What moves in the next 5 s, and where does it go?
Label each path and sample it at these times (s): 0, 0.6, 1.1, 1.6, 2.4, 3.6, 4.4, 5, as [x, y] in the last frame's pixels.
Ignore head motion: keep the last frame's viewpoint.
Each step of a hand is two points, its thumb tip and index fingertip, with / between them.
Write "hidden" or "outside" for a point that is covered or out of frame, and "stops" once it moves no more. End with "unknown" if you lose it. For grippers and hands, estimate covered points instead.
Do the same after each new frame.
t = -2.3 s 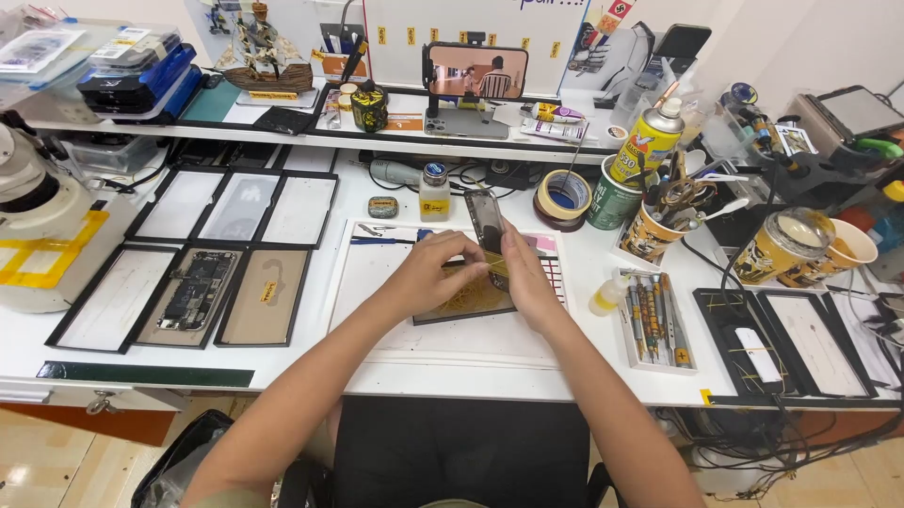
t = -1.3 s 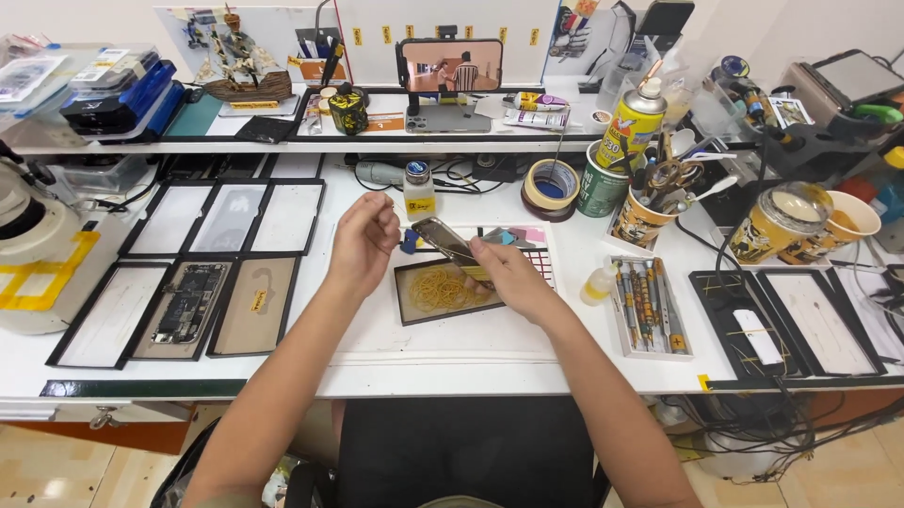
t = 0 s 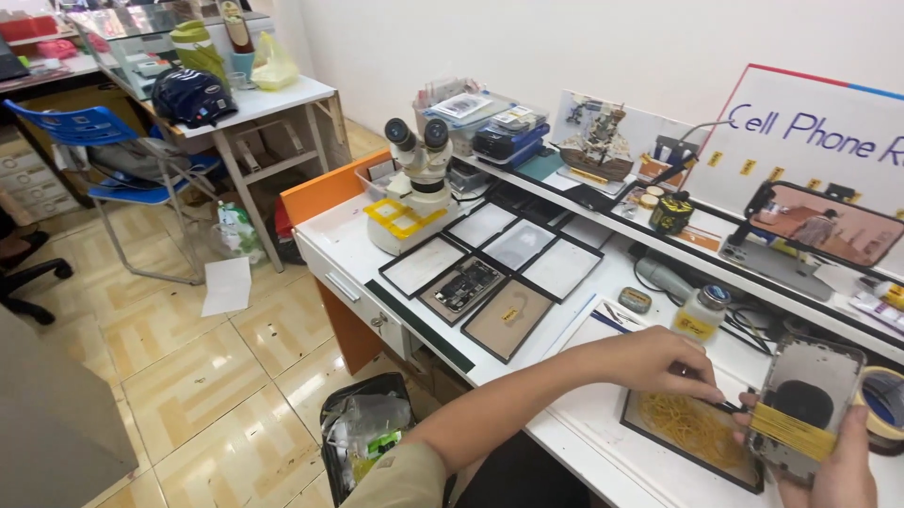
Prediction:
gray phone back housing: [802, 409] [791, 393] [802, 392] [775, 342] [769, 362] [794, 376] [795, 369] [760, 375]
yellow rubber band: hidden hidden hidden hidden hidden hidden [778, 395] [714, 293]
right hand: [864, 402]/[780, 384] [847, 390]/[764, 374] [862, 399]/[771, 371] [808, 335]/[788, 340] [812, 355]/[766, 354] [841, 369]/[776, 355] [838, 349]/[817, 350] [802, 350]/[756, 374]

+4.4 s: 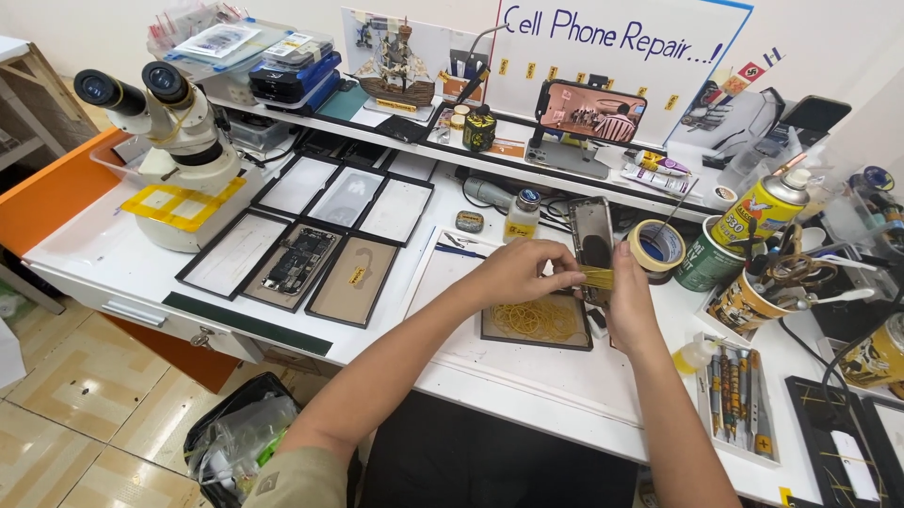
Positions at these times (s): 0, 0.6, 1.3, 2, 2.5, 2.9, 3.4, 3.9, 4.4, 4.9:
gray phone back housing: [595, 250] [570, 267] [618, 250] [572, 257] [565, 258] [575, 255] [569, 255] [567, 253] [565, 256] [560, 260]
yellow rubber band: [586, 277] [525, 201] [552, 323] hidden hidden hidden hidden hidden hidden hidden
left hand: [580, 278]/[578, 274] [505, 183]/[518, 188] [552, 322]/[552, 320] [575, 292]/[578, 273] [570, 281]/[574, 273] [567, 274]/[571, 266] [570, 278]/[574, 274] [569, 281]/[577, 274] [563, 278]/[570, 276] [561, 281]/[566, 277]
right hand: [617, 225]/[607, 227] [592, 237]/[569, 264] [664, 243]/[596, 245] [590, 225]/[583, 243] [592, 246]/[569, 243] [601, 241]/[579, 243] [596, 243]/[574, 243] [596, 248]/[574, 245] [594, 245]/[564, 237] [585, 250]/[560, 240]

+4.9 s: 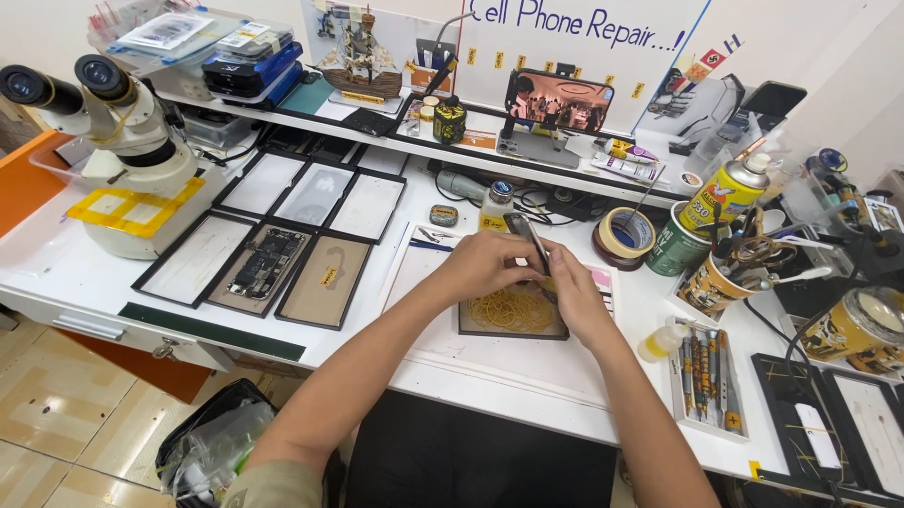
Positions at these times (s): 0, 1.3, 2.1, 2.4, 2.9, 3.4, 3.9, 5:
gray phone back housing: [533, 253] [540, 250] [552, 245] [545, 244] [537, 259] [556, 247] [536, 279] [551, 249]
yellow rubber band: hidden hidden hidden [559, 282] [524, 225] [518, 208] [484, 184] hidden
left hand: [535, 274]/[539, 269] [538, 271]/[545, 265] [547, 275]/[548, 267] [560, 285]/[565, 275] [517, 209]/[529, 219] [510, 203]/[517, 214] [477, 174]/[487, 182] [547, 281]/[553, 267]
right hand: [557, 242]/[532, 232] [572, 235]/[561, 245] [592, 231]/[568, 233] [580, 239]/[543, 246] [556, 236]/[527, 270] [595, 228]/[556, 246] [548, 245]/[510, 275] [575, 225]/[546, 239]

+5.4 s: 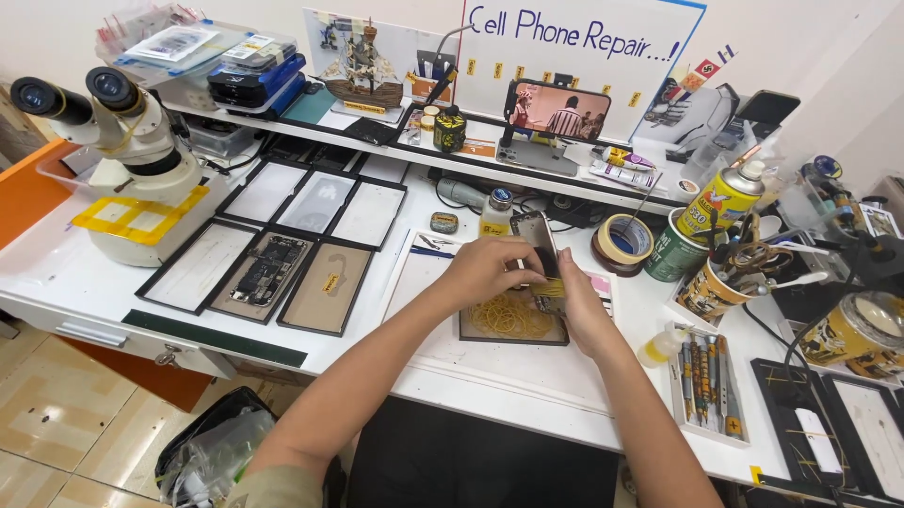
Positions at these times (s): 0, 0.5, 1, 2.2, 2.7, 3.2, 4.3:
gray phone back housing: [540, 257] [550, 249] [550, 265] [563, 252] [540, 256] [549, 253] [589, 244]
yellow rubber band: hidden [560, 280] [518, 200] hidden hidden hidden hidden
left hand: [539, 276]/[541, 271] [555, 285]/[569, 265] [483, 191]/[500, 184] [546, 265]/[540, 251] [542, 277]/[544, 273] [554, 282]/[559, 275] [520, 280]/[522, 274]
right hand: [558, 233]/[558, 250] [583, 237]/[569, 248] [593, 238]/[528, 267] [601, 235]/[552, 250] [565, 237]/[559, 253] [579, 238]/[568, 248] [632, 235]/[575, 239]

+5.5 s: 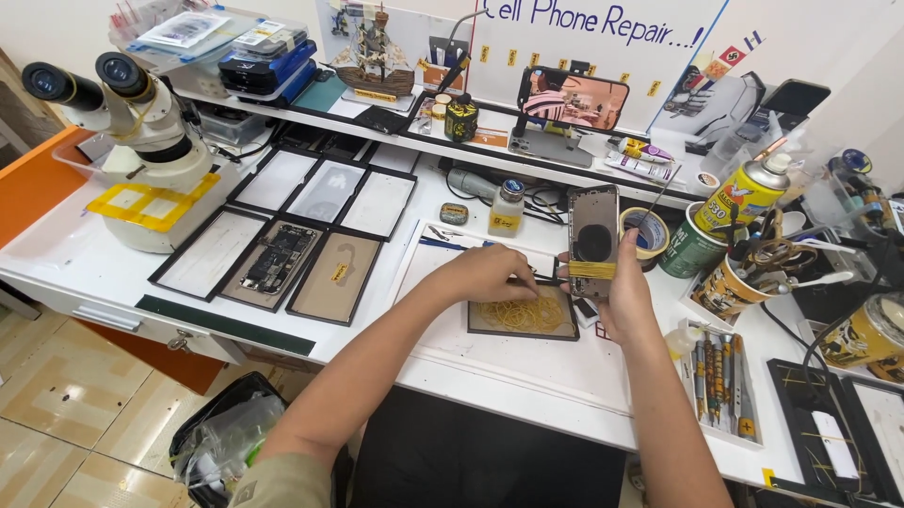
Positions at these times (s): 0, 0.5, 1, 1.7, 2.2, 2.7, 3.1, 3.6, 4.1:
gray phone back housing: [593, 240] [553, 251] [557, 250] [557, 247] [544, 256] [554, 264] [604, 240] [589, 243] [556, 250]
yellow rubber band: hidden hidden hidden [571, 280] [528, 225] [485, 189] hidden hidden hidden
left hand: [533, 299]/[535, 295] [550, 275]/[555, 264] [550, 277]/[553, 269] [561, 281]/[563, 275] [522, 214]/[524, 215] [480, 176]/[482, 178] [544, 273]/[548, 266] [541, 270]/[542, 266] [562, 279]/[565, 271]
right hand: [637, 229]/[576, 236] [577, 220]/[565, 240] [583, 230]/[561, 244] [581, 225]/[578, 240] [561, 241]/[544, 246] [572, 240]/[547, 254] [651, 228]/[585, 234] [631, 231]/[570, 237] [576, 217]/[557, 237]

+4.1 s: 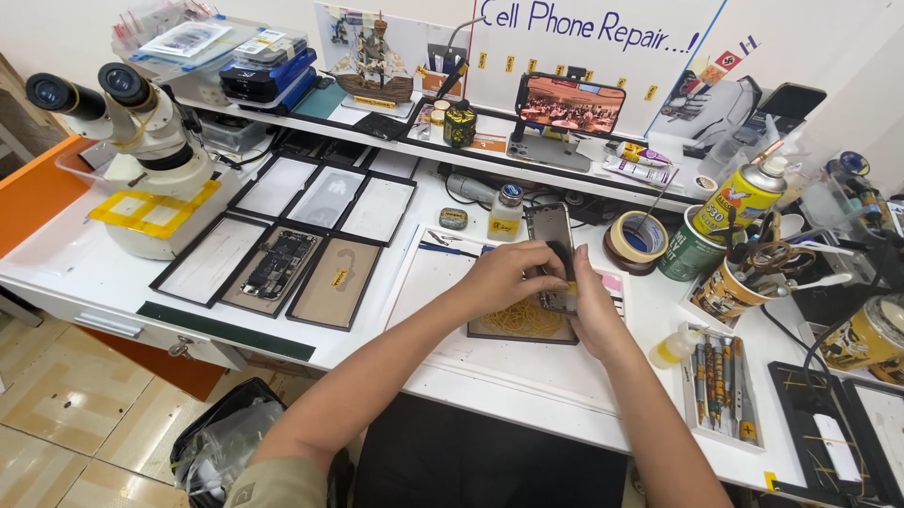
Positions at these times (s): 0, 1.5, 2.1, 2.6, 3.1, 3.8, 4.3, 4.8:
gray phone back housing: [554, 254] [553, 250] [556, 251] [551, 253] [551, 266] [583, 250] [550, 252] [547, 251]
yellow rubber band: hidden hidden hidden [565, 282] [463, 176] hidden hidden hidden
left hand: [560, 282]/[563, 275] [556, 284]/[557, 270] [553, 278]/[555, 272] [567, 278]/[572, 274] [454, 165]/[463, 169] [547, 263]/[539, 260] [557, 282]/[562, 275] [566, 289]/[573, 279]
right hand: [573, 221]/[555, 241] [576, 227]/[571, 238] [583, 235]/[574, 233] [591, 235]/[561, 249] [586, 237]/[537, 269] [626, 238]/[563, 243] [571, 230]/[569, 246] [582, 237]/[543, 247]

